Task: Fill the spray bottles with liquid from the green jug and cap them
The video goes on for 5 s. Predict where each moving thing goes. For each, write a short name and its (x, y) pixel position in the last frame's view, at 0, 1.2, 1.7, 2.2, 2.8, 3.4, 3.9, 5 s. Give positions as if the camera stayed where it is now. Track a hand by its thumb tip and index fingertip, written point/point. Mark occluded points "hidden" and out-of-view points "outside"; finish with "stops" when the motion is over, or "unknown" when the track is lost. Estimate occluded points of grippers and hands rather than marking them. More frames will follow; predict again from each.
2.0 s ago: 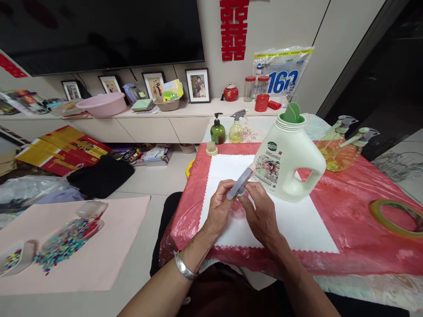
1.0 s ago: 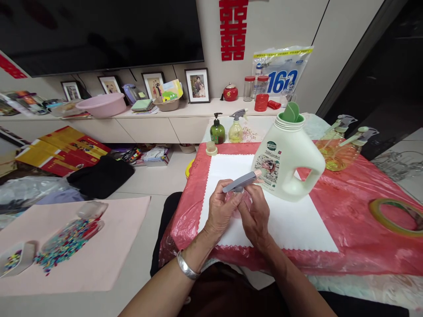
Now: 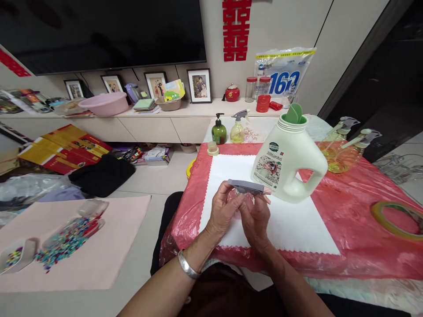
left hand: (242, 195)/(239, 184) (242, 192)/(240, 186) (235, 190)/(238, 187) (238, 189)/(239, 184) (236, 189)/(237, 185) stops
right hand: (241, 196)/(240, 198) (245, 196)/(240, 205) (241, 194)/(238, 193) (244, 193)/(238, 201) (240, 194)/(236, 194) (237, 194)/(238, 188) (239, 195)/(237, 193) (242, 195)/(240, 189)

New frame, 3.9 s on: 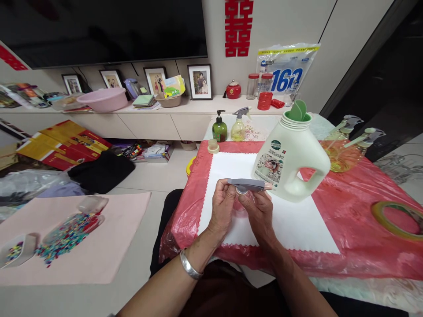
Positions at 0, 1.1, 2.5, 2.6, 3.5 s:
pink spray bottle with grey trigger head: (241, 199) (238, 198) (223, 200) (224, 205) (367, 177)
left hand: (236, 184)/(234, 182) (236, 184)/(235, 181) (246, 230)/(234, 187) (244, 242)/(239, 193) (223, 199)/(228, 193)
right hand: (240, 193)/(237, 191) (243, 194)/(240, 187) (241, 210)/(246, 183) (251, 210)/(249, 187) (393, 157)/(391, 159)

